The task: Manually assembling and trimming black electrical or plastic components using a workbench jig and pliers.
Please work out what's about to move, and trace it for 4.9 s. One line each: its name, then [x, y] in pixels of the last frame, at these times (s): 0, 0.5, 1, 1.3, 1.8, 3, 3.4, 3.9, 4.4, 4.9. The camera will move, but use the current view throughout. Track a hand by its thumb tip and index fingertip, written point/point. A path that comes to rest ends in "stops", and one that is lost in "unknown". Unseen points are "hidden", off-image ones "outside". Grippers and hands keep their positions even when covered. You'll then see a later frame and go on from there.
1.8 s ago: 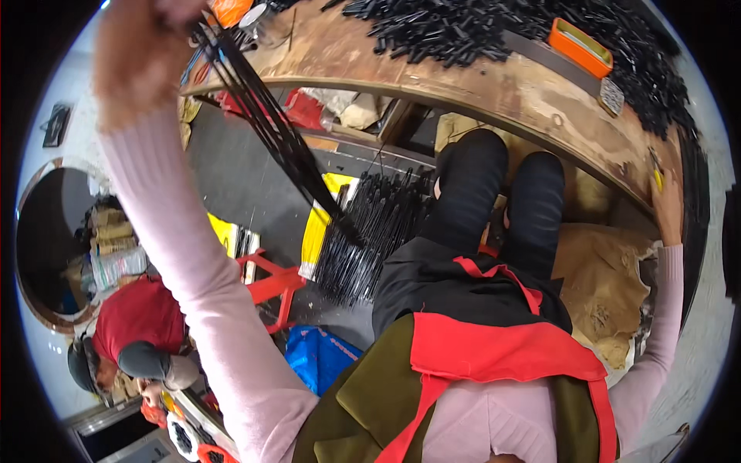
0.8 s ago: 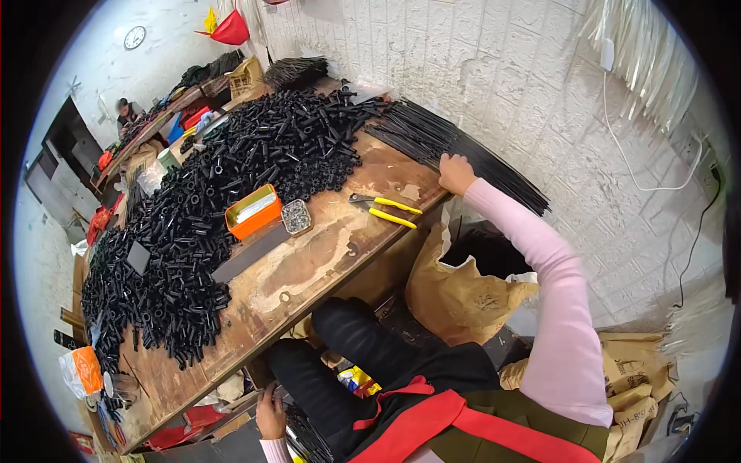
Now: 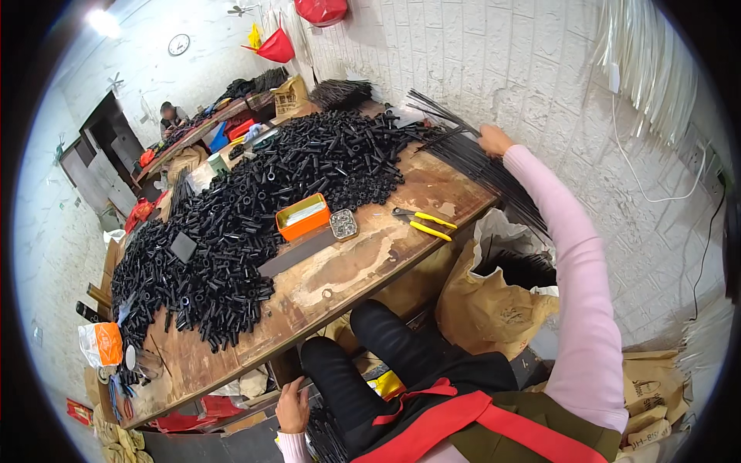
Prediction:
bundle of black umbrella ribs: [477, 132] [429, 99] [233, 223] [208, 267] [203, 234] [277, 291] [297, 296] [277, 278] [276, 310] [299, 295]
left hand: [305, 390]/[302, 380] [330, 383]/[338, 369] [276, 310]/[289, 302] [233, 316]/[252, 314] [240, 290]/[250, 286] [297, 333]/[308, 321] [306, 322]/[328, 307] [286, 300]/[307, 285] [282, 327]/[306, 310] [271, 311]/[300, 291]
right hand: [480, 138]/[483, 141] [397, 91]/[412, 99] [222, 224]/[222, 239] [302, 240]/[308, 255] [415, 140]/[416, 139] [351, 149]/[343, 151] [232, 200]/[229, 214] [250, 236]/[235, 241] [250, 273]/[243, 285] [303, 328]/[293, 322]

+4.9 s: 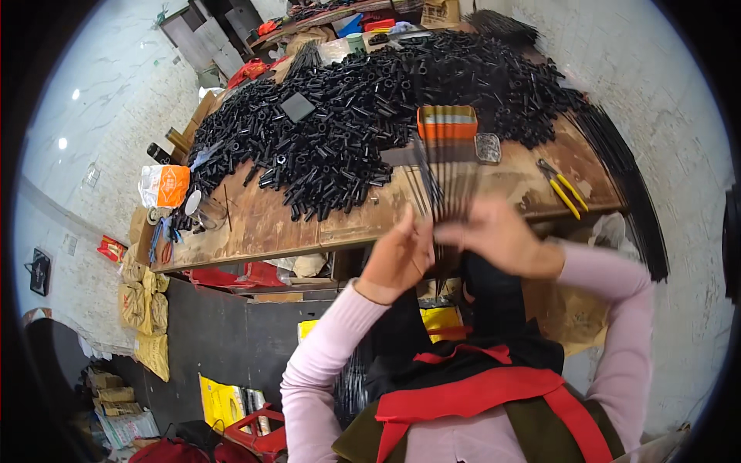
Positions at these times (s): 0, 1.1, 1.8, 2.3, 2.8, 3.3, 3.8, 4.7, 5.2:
bundle of black umbrella ribs: [443, 197] [439, 176] [430, 159] [430, 186] [429, 197] [429, 197] [428, 198] [430, 194] [430, 190]
thin silver wire: hidden hidden hidden [437, 165] [433, 171] [432, 168] [437, 170] [427, 197] [427, 197]
left hand: [398, 200]/[441, 193] [429, 207]/[433, 189] [440, 207]/[435, 167] [433, 184]/[433, 163] [424, 178]/[429, 165] [422, 176]/[427, 164] [424, 183]/[430, 168] [435, 246]/[441, 199] [442, 246]/[453, 208]
right hand: [438, 234]/[427, 222] [457, 208]/[451, 196] [452, 121]/[451, 119] [480, 174]/[444, 154] [483, 200]/[441, 165] [477, 198]/[437, 162] [479, 185]/[456, 161] [477, 143]/[466, 134] [452, 121]/[451, 122]

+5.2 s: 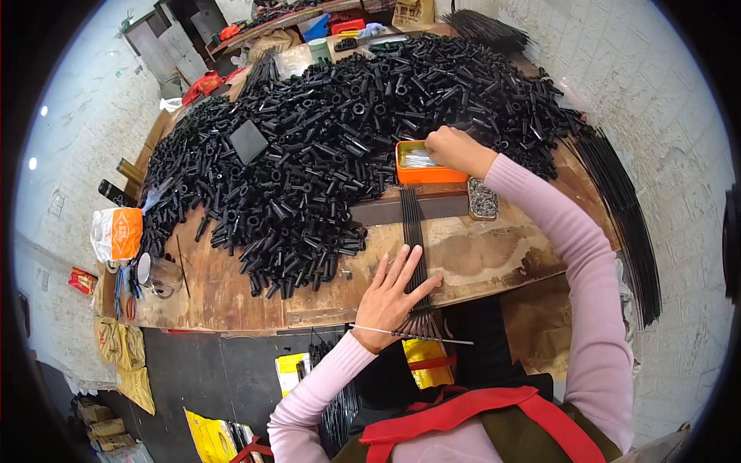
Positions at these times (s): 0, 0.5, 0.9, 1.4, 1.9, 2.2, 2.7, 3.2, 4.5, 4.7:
bundle of black umbrella ribs: [413, 249] [417, 257] [417, 259] [418, 258] [419, 258] [413, 249] [422, 261] [419, 301] [421, 311] [422, 312]
left hand: [429, 313]/[441, 273] [413, 300]/[442, 270] [409, 299]/[441, 272] unknown
right hand: [437, 151]/[435, 151] [447, 195]/[434, 185] [449, 199]/[429, 182] [442, 184]/[439, 183] [436, 188]/[434, 181] [431, 149]/[428, 143] [439, 157]/[437, 155] [444, 194]/[430, 189] [439, 198]/[425, 191] [434, 194]/[425, 188]

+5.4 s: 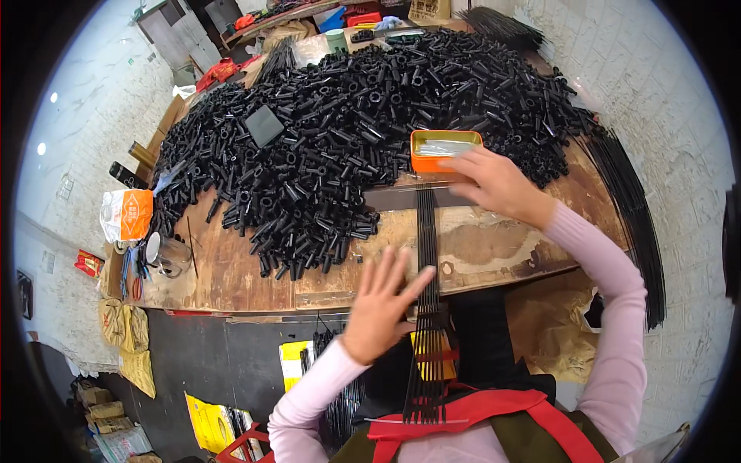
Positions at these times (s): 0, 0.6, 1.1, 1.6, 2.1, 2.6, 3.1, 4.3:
bundle of black umbrella ribs: [428, 295] [467, 207] [432, 232] [479, 262] [459, 294] [444, 323] [452, 294] [453, 294]
thin silver wire: [419, 421] [442, 442] hidden hidden hidden hidden hidden hidden
thin silver wire: [419, 189] hidden hidden hidden hidden [442, 284] hidden hidden
left hand: [401, 311]/[434, 266] [428, 218]/[456, 234] [435, 302]/[434, 300] [387, 281]/[389, 267] [463, 349]/[466, 340] [431, 381]/[429, 361] [258, 241]/[260, 227] [275, 260]/[252, 252]
right hand: [456, 200]/[439, 174] [492, 218]/[460, 213] [514, 304]/[517, 263] [425, 252]/[422, 238] [461, 287]/[446, 297] [443, 328]/[429, 325] [442, 298]/[437, 292] [445, 292]/[440, 284]

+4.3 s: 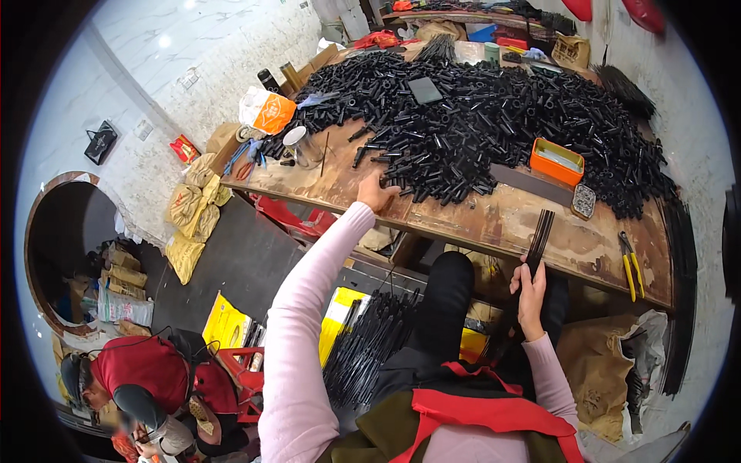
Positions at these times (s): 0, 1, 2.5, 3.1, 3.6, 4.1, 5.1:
bundle of black umbrella ribs: [529, 272] [506, 376] [491, 392] stops
black plastic runner sleeve: [391, 189] [524, 283] [453, 290] [454, 289] [455, 289] [456, 289] [452, 299]
left hand: [398, 190]/[382, 177] [560, 324]/[579, 311] [478, 288]/[486, 286] [480, 287]/[486, 270] [480, 289]/[486, 284] [482, 290]/[487, 286] [484, 310]/[488, 289]
right hand: [525, 265]/[523, 259] [497, 331]/[494, 325] [492, 331]/[489, 328] [491, 328]/[487, 326] stops

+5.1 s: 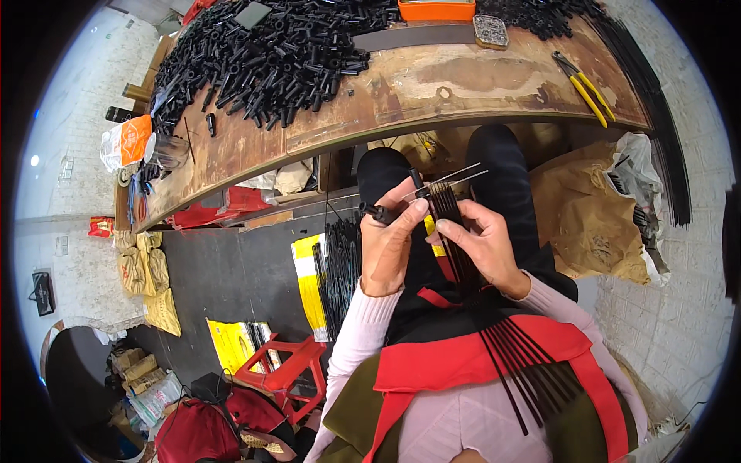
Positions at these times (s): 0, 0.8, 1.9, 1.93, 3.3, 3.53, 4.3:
bundle of black umbrella ribs: [477, 301] [477, 300] [476, 304] [477, 303] [474, 299] [475, 297] [465, 280]
small black plastic cap: [418, 183] [416, 182] hidden hidden [402, 144] [400, 144] [390, 146]
black plastic runner sleeve: [376, 213] [387, 211] [396, 163] [395, 161] [411, 162] [412, 167] [406, 170]
left hand: [421, 206]/[415, 179] [412, 203]/[413, 180] [426, 165]/[451, 161] [418, 164]/[444, 158] [413, 173]/[410, 152] [415, 192]/[394, 153] [414, 203]/[409, 177]
right hand: [442, 224]/[436, 215] [440, 220]/[435, 217] [439, 220]/[421, 210] [439, 219]/[421, 209] [444, 211]/[427, 200] [444, 211]/[425, 200] [437, 210]/[422, 207]

